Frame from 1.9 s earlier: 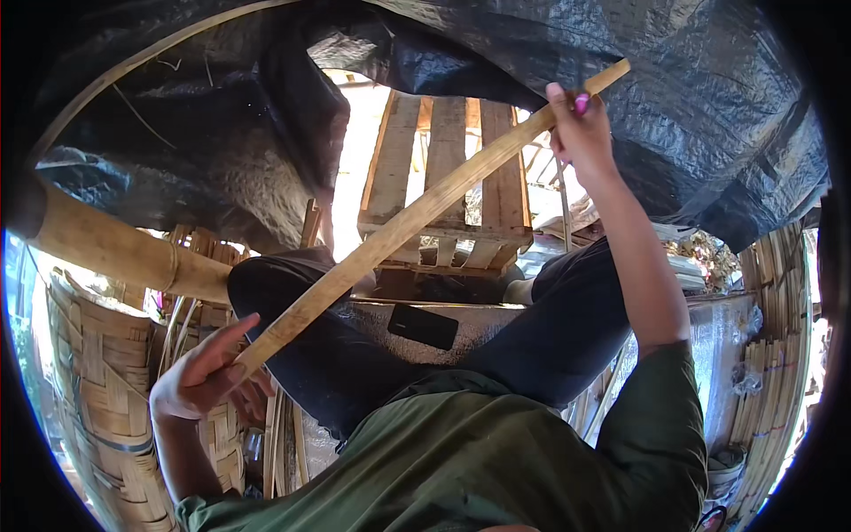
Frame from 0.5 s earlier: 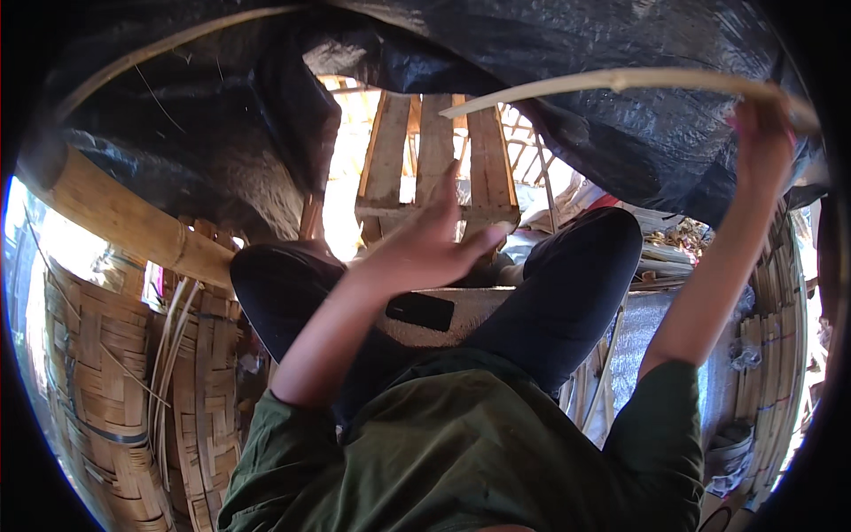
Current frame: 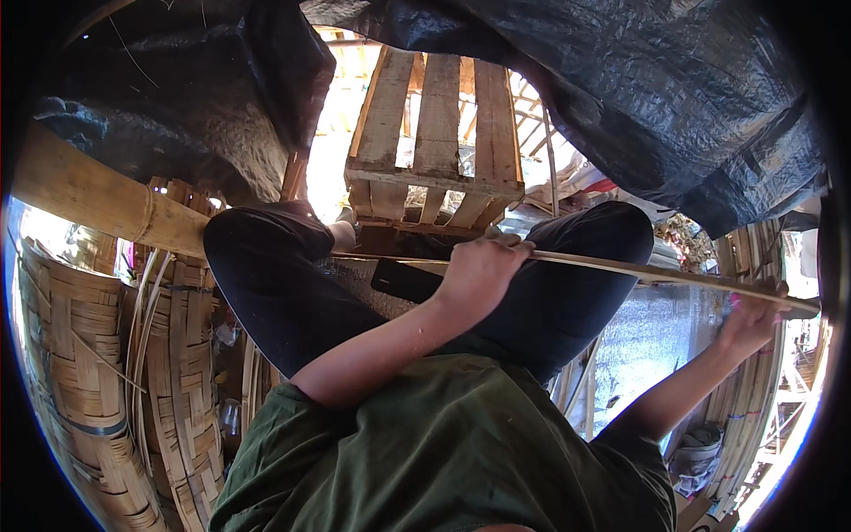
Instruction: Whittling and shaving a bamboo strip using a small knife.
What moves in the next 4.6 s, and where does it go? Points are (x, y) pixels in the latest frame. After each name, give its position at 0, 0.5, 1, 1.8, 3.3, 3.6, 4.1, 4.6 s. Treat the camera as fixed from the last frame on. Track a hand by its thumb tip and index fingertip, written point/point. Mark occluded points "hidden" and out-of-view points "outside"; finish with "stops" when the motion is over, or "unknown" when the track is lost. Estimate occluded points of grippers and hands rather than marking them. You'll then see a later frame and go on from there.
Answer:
yellowish bamboo strip: (585, 262) (628, 300) (596, 334) (562, 353) (545, 325) (529, 328) (483, 300) (454, 282)
small pink-handled knife: (734, 301) (681, 353) (656, 360) (618, 367) (565, 327) (566, 329) (498, 272) (469, 260)
left hand: (502, 261)/(521, 244) (499, 235)/(505, 261) (522, 253)/(526, 265) (473, 212)/(483, 215) (480, 211)/(491, 222) (478, 211)/(489, 221) (479, 247)/(486, 244) (454, 232)/(461, 222)
right hand: (777, 299)/(774, 283) (674, 335)/(672, 328) (633, 380)/(619, 358) (596, 351)/(600, 317) (556, 345)/(539, 351) (552, 357)/(537, 359) (482, 283)/(485, 295) (452, 265)/(451, 273)

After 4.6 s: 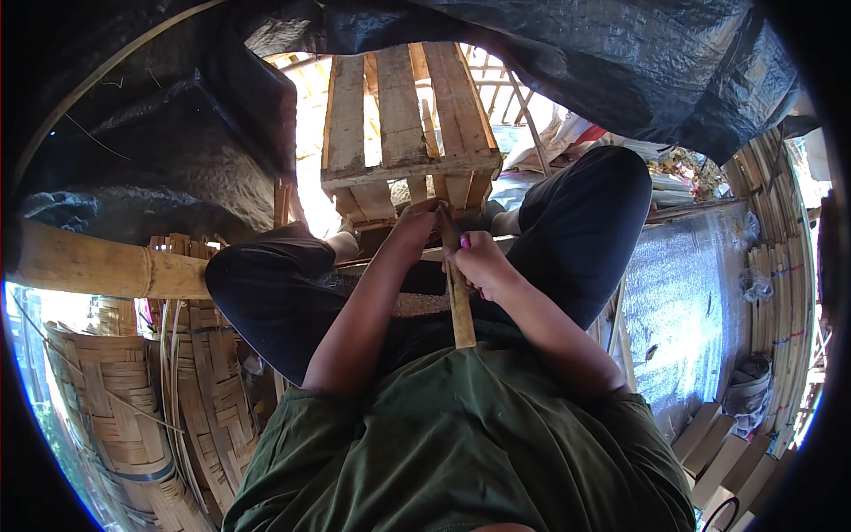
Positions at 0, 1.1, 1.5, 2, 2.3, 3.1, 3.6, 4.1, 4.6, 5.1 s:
yellowish bamboo strip: (455, 266) (451, 232) (450, 237) (446, 233) (445, 238) stops
small pink-handled knife: (463, 241) (459, 216) (457, 220) (455, 224) (454, 227) (463, 229) (469, 230) (460, 225) (453, 228) (451, 222)
black smartphone: (423, 278) (423, 278) (423, 278) (423, 278) (423, 278) (372, 284) (379, 287) stops
left hand: (445, 216)/(451, 205) (442, 209)/(450, 205) (449, 248)/(455, 243) (460, 273)/(460, 266) (453, 272)/(450, 264) (406, 270)/(391, 250) (449, 267)/(433, 260) (446, 250)/(434, 240) (452, 246)/(437, 233) (447, 239)/(435, 228)
right hand: (446, 250)/(447, 257) (446, 222)/(452, 224) (446, 231)/(454, 231) (445, 235)/(454, 232) (444, 239)/(458, 234) (437, 261)/(456, 255) (456, 242)/(465, 246) (446, 231)/(457, 236) (440, 237)/(443, 237) (444, 227)/(444, 227)

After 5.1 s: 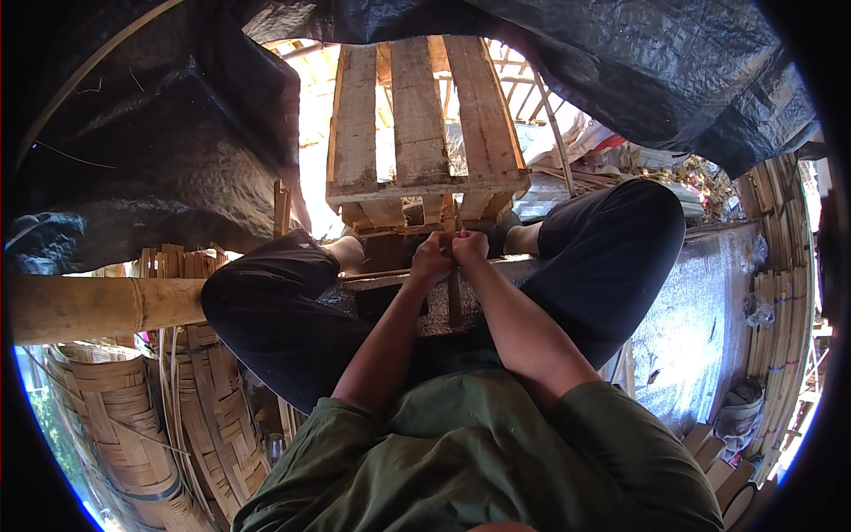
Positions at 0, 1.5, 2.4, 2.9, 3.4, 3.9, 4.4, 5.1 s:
yellowish bamboo strip: (452, 255) (454, 239) (454, 227) (450, 233) (454, 240) stops
small pink-handled knife: (463, 233) hidden hidden hidden (618, 168) (631, 286) (680, 218) (483, 77)
pale bamboo strip: hidden hidden hidden hidden (670, 368) (624, 356) (683, 236) (656, 175)
left hand: (458, 254)/(446, 240) (458, 260)/(446, 255) (462, 268)/(454, 246) (460, 272)/(440, 247) (460, 261)/(456, 235) (479, 227)/(485, 195) (472, 221)/(478, 187) (425, 208)/(433, 170)
right hand: (454, 238)/(455, 237) (452, 240)/(462, 247) (450, 233)/(461, 235) (463, 247)/(471, 239) (604, 157)/(608, 173) (622, 296)/(629, 298) (677, 225)/(680, 223) (525, 101)/(521, 98)

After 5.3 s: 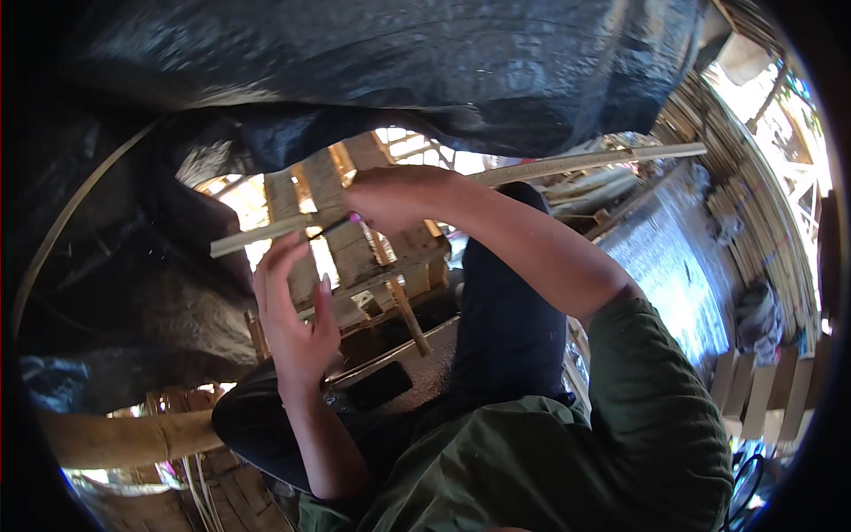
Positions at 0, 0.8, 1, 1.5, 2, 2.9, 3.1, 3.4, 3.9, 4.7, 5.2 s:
small pink-handled knife: (340, 223) (354, 186) (391, 144) (397, 130) (367, 239) (403, 177) (475, 83) (505, 89) (485, 51) outside (535, 71)
pale bamboo strip: (465, 181) (396, 240) (370, 265) (360, 257) (344, 264) (334, 272) (331, 262) (339, 196) (382, 145) (321, 141) (381, 180)
left hand: (320, 281)/(307, 243) (288, 333)/(286, 328) (273, 349)/(275, 349) (270, 348)/(273, 348) (269, 334)/(267, 330) (253, 344)/(250, 346) (244, 346)/(245, 353) (255, 320)/(260, 330) (328, 290)/(324, 287) (379, 306)/(364, 286) (305, 282)/(300, 273)
right hand: (379, 219)/(373, 215) (364, 202)/(387, 174) (391, 166)/(417, 142) (401, 149)/(426, 129) (386, 241)/(385, 231) (398, 195)/(414, 180) (440, 83)/(464, 93) (484, 73)/(484, 92) (436, 61)/(440, 69) (328, 29)/(329, 35) (499, 85)/(531, 105)

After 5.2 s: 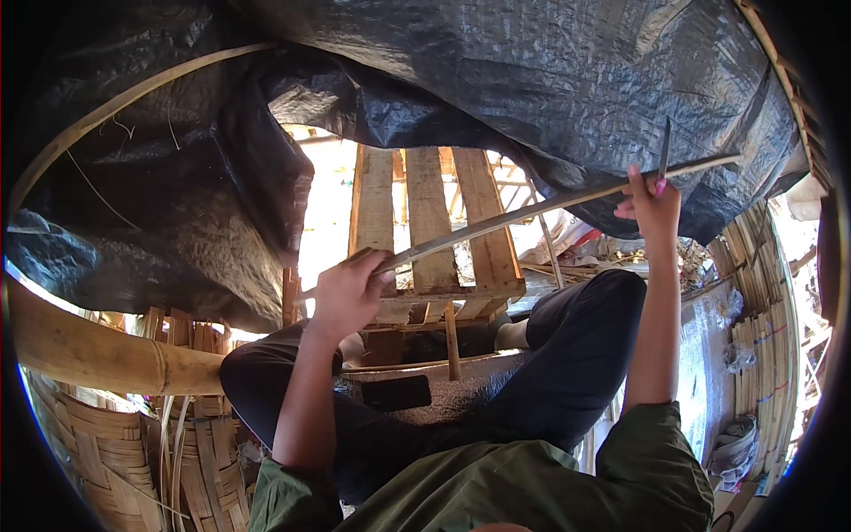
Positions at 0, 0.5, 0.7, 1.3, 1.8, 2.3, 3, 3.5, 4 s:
small pink-handled knife: (662, 170) (674, 232) (700, 215) (651, 216) (718, 201) (670, 212) (618, 223) (555, 139) (458, 212)
pale bamboo strip: (519, 214) (539, 209) (573, 199) (624, 211) (696, 191) (680, 186) (514, 232) (400, 238) (382, 234)
left hand: (389, 274)/(386, 263) (424, 211)/(423, 205) (439, 209)/(435, 212) (526, 251)/(516, 283) (561, 296)/(564, 238) (547, 305)/(531, 232) (404, 255)/(402, 228) (271, 275)/(267, 272) (307, 274)/(299, 280)
right hand: (629, 168)/(647, 197) (670, 230)/(672, 230) (696, 212)/(703, 212) (618, 198)/(619, 205) (690, 188)/(695, 207) (677, 229)/(679, 231) (626, 223)/(619, 211) (566, 158)/(574, 163) (453, 222)/(458, 216)

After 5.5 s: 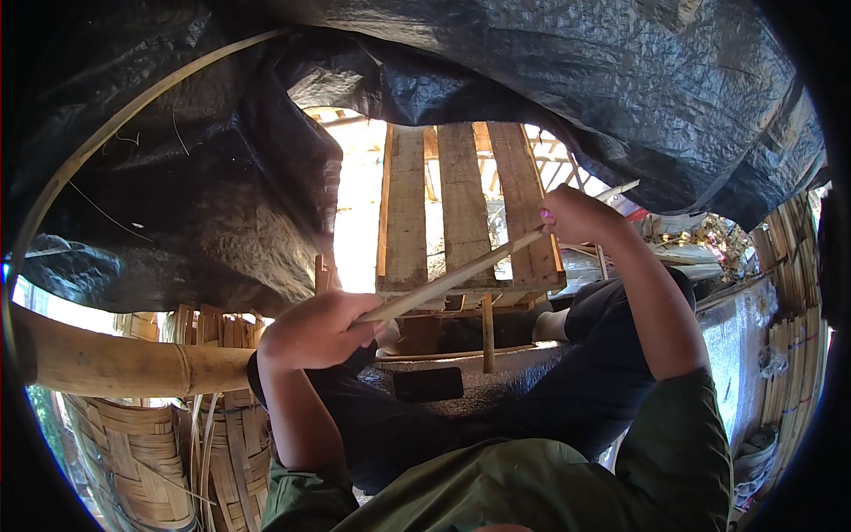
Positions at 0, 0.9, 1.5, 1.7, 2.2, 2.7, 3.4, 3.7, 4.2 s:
small pink-handled knife: (547, 214) (492, 221) (559, 195) (563, 196) (547, 181) (561, 161) (520, 203) (517, 203) (520, 211)
pale bamboo strip: (472, 269) (463, 243) (466, 256) (464, 256) (445, 272) (458, 300) (506, 256) (505, 245) (511, 255)
left hand: (377, 328)/(374, 325) (400, 286)/(394, 283) (374, 297)/(360, 306) (342, 316)/(333, 326) (282, 411)/(266, 407) outside/(286, 523) (480, 364)/(458, 370) (476, 299)/(463, 301) (476, 336)/(479, 312)
right hand: (552, 234)/(557, 226) (495, 234)/(501, 215) (564, 204)/(575, 202) (553, 207)/(562, 221) (534, 185)/(539, 203) (545, 174)/(535, 192) (525, 188)/(523, 211) (500, 218)/(509, 226) (509, 232)/(526, 239)

